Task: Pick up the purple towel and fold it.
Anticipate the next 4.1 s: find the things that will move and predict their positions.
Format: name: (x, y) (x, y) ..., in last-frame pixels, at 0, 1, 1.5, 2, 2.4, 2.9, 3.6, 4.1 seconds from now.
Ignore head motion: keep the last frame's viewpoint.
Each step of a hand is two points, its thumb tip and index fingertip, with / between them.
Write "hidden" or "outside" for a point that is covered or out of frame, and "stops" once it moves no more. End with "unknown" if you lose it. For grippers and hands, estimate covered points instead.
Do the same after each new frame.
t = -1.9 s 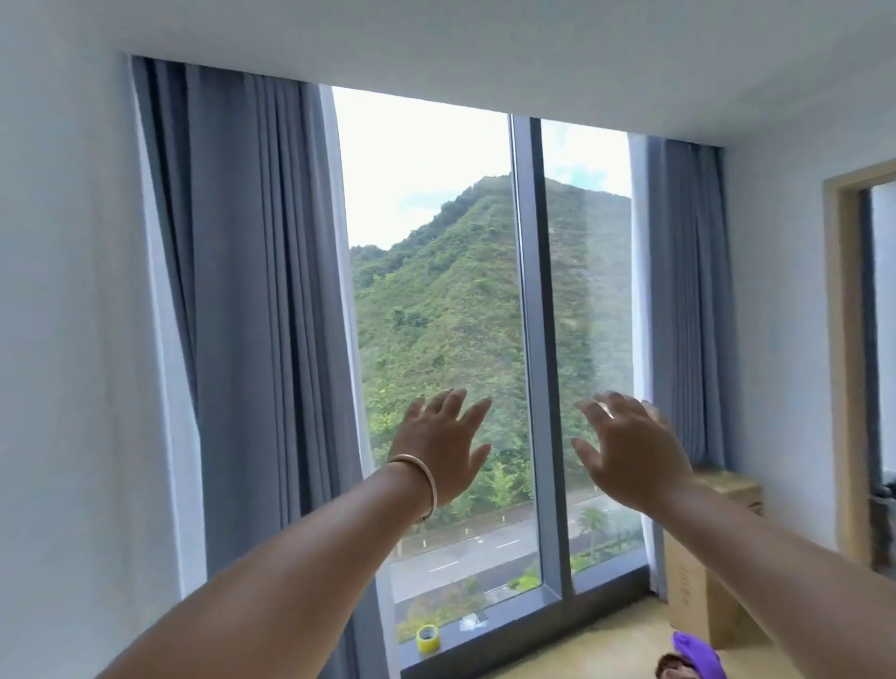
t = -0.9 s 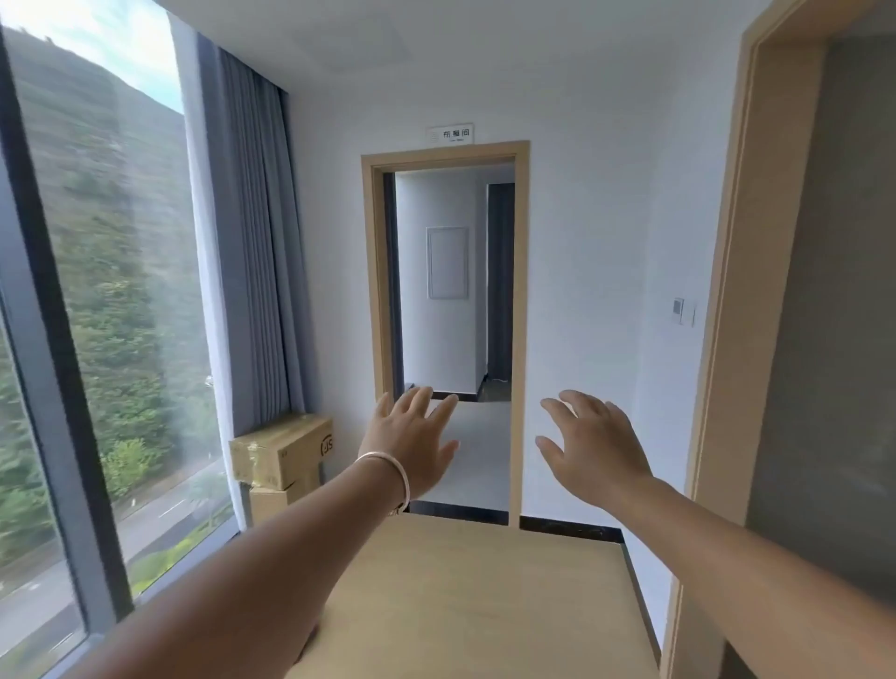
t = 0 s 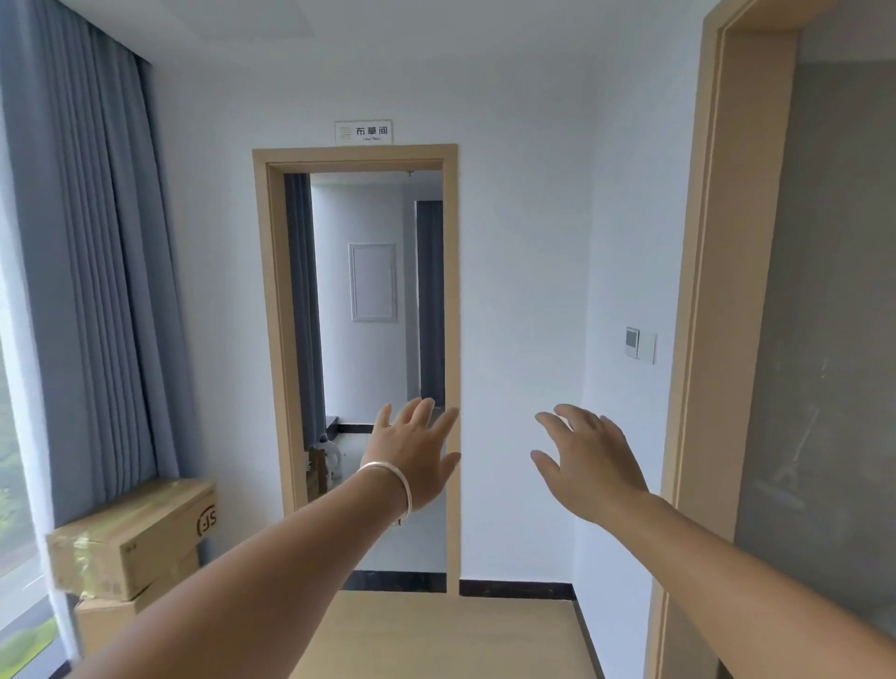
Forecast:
left hand: (457, 449)/(454, 403) (496, 445)/(479, 417) (437, 416)/(423, 397) (391, 399)/(372, 384) (348, 402)/(325, 391) (226, 440)/(193, 436) (123, 580)/(82, 594) outside
right hand: (537, 446)/(538, 413) (524, 445)/(527, 427) (468, 414)/(468, 401) (418, 392)/(415, 381) (371, 392)/(364, 380) (261, 427)/(246, 415) (149, 560)/(119, 562) outside

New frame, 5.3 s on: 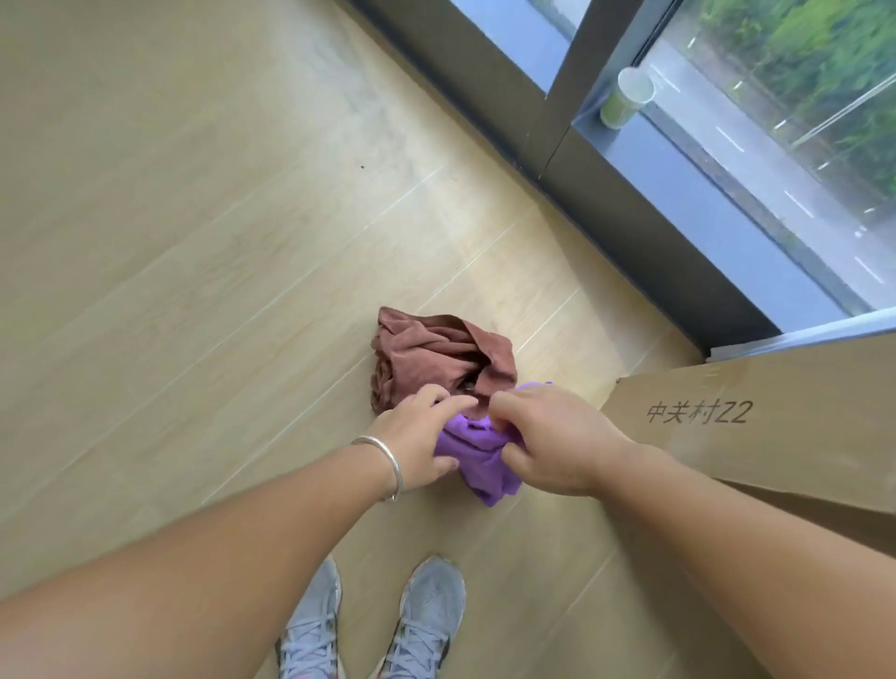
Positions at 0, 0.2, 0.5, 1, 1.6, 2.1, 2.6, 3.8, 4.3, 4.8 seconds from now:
purple towel: (480, 454) (458, 434) (53, 273) hidden outside outside outside hidden outside outside
left hand: (456, 458)/(474, 398) (424, 411)/(430, 387) outside unknown
right hand: (515, 443)/(514, 432) (461, 364)/(449, 345) outside outside outside outside outside unknown

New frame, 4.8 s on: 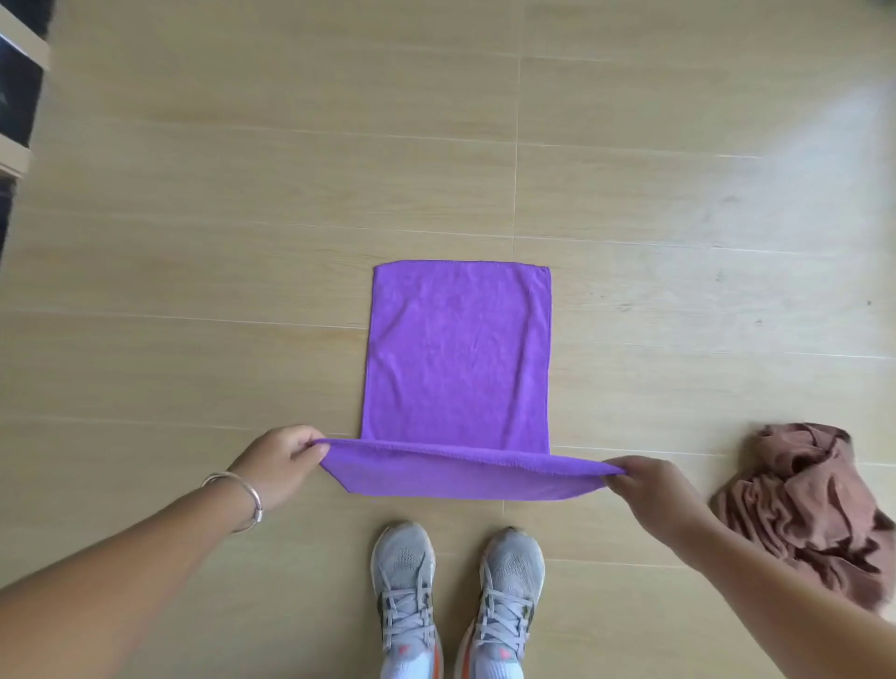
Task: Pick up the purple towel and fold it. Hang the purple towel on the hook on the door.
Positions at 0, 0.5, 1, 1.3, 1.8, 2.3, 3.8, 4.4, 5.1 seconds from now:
purple towel: (458, 385) (461, 353) (459, 352) (458, 351) (453, 354) (468, 350) hidden hidden hidden
left hand: (321, 450)/(327, 463) (361, 273)/(365, 282) (421, 431)/(421, 387) (396, 451)/(407, 403) (369, 423)/(386, 408) (361, 368)/(376, 338) unknown
right hand: (605, 480)/(593, 485) (559, 286)/(561, 300) (502, 420)/(507, 374) (515, 444)/(506, 399) (527, 425)/(517, 421) (601, 355)/(576, 358) unknown

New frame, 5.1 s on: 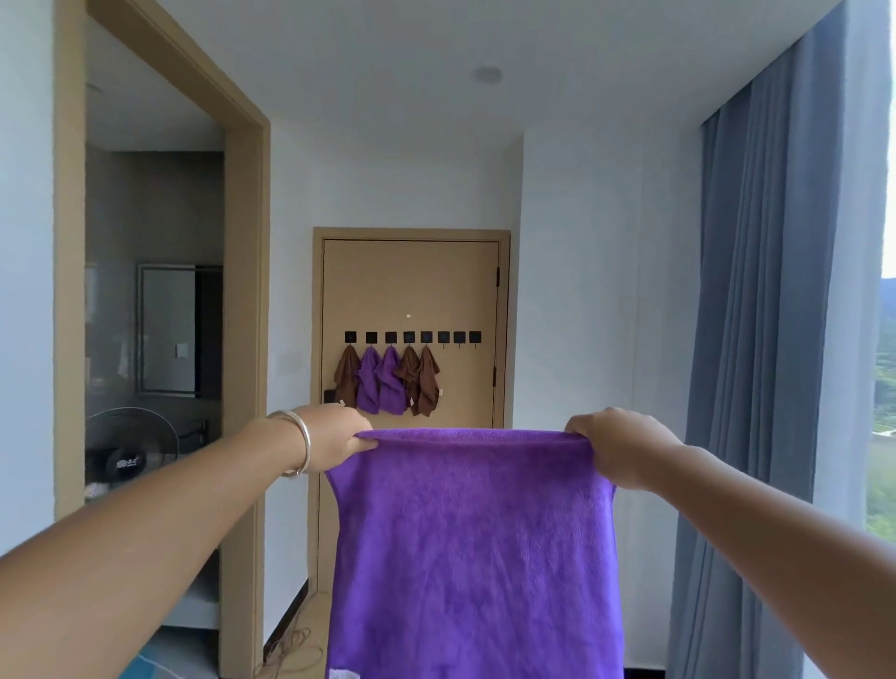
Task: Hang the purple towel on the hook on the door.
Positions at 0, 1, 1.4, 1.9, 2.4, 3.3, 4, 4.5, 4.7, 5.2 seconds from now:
purple towel: (476, 554) (420, 440) (448, 414) (445, 408) (429, 392) (447, 376) (439, 365) stops
left hand: (378, 437)/(354, 457) (368, 395)/(353, 406) (402, 379)/(390, 384) (408, 378)/(398, 382) (402, 370)/(393, 376) (416, 358)/(428, 356) (419, 351)/(434, 348) (424, 345)/(436, 339) (427, 347)/(434, 343) (438, 363)/(438, 364)
right hand: (608, 435)/(566, 437) (500, 392)/(483, 400) (511, 377)/(496, 385) (500, 378)/(489, 385) (478, 368)/(470, 374) (482, 361)/(472, 363) (454, 350)/(457, 351) (457, 346)/(449, 342) (454, 349)/(450, 345) (448, 359)/(447, 359)

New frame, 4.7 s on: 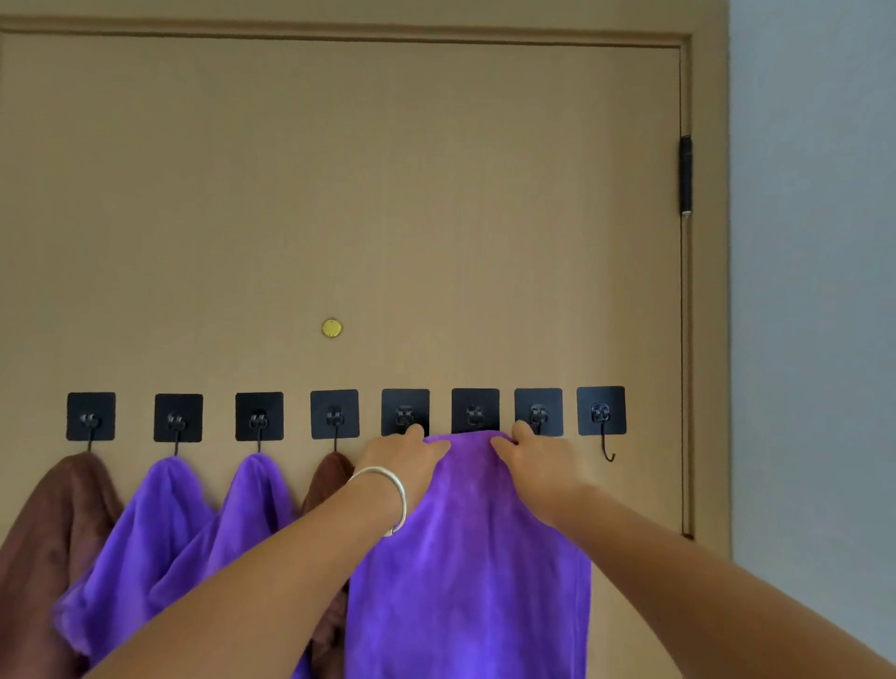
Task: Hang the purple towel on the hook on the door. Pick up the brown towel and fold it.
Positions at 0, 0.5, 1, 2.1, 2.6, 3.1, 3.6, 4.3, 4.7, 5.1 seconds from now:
purple towel: (470, 563) (490, 583) (524, 600) (511, 610) hidden hidden hidden hidden hidden hidden
left hand: (410, 460)/(440, 438) (465, 540)/(460, 531) (460, 505)/(458, 505) outside unknown
right hand: (528, 464)/(507, 442) (502, 511)/(494, 504) (565, 524)/(543, 506) unknown

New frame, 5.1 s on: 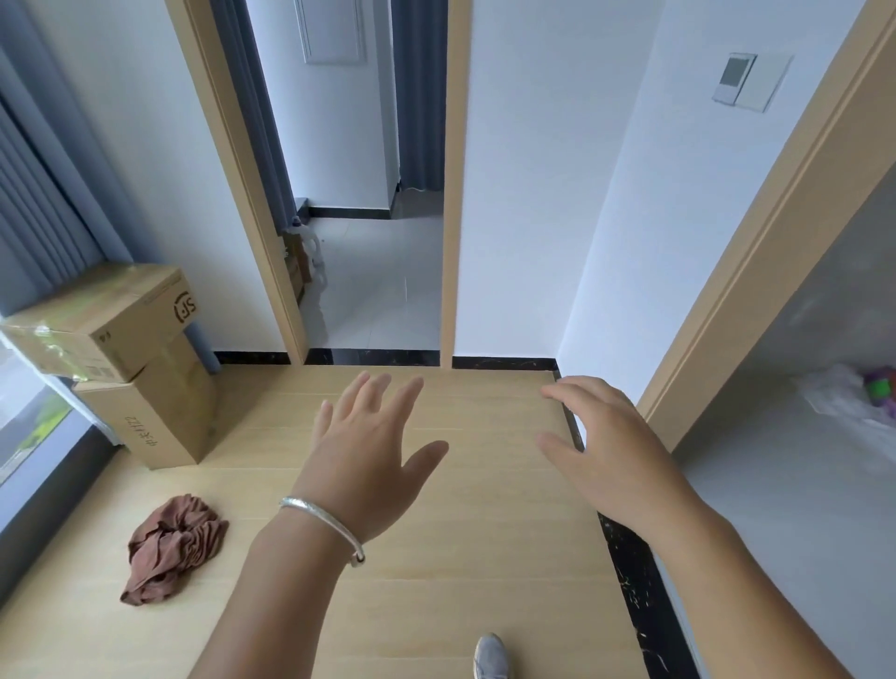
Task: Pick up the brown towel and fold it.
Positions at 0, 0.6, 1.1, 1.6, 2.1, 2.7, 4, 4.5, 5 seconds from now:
brown towel: (172, 546) (172, 546) (172, 546) (172, 546) (172, 546) (172, 546) (172, 546) (171, 537) (109, 523)
left hand: (446, 431)/(420, 363) (498, 274)/(479, 237) (462, 221)/(451, 200) (372, 187)/(353, 167) (271, 203)/(238, 190) (199, 261)/(153, 263) (149, 559)/(126, 574) (159, 567)/(146, 576) (49, 550)/(48, 553)
right hand: (540, 429)/(537, 385) (551, 277)/(546, 256) (500, 216)/(496, 201) (404, 179)/(396, 168) (294, 187)/(278, 181) (209, 241)/(175, 233) (157, 529)/(135, 537) (153, 558)/(149, 561) (65, 530)/(64, 538)

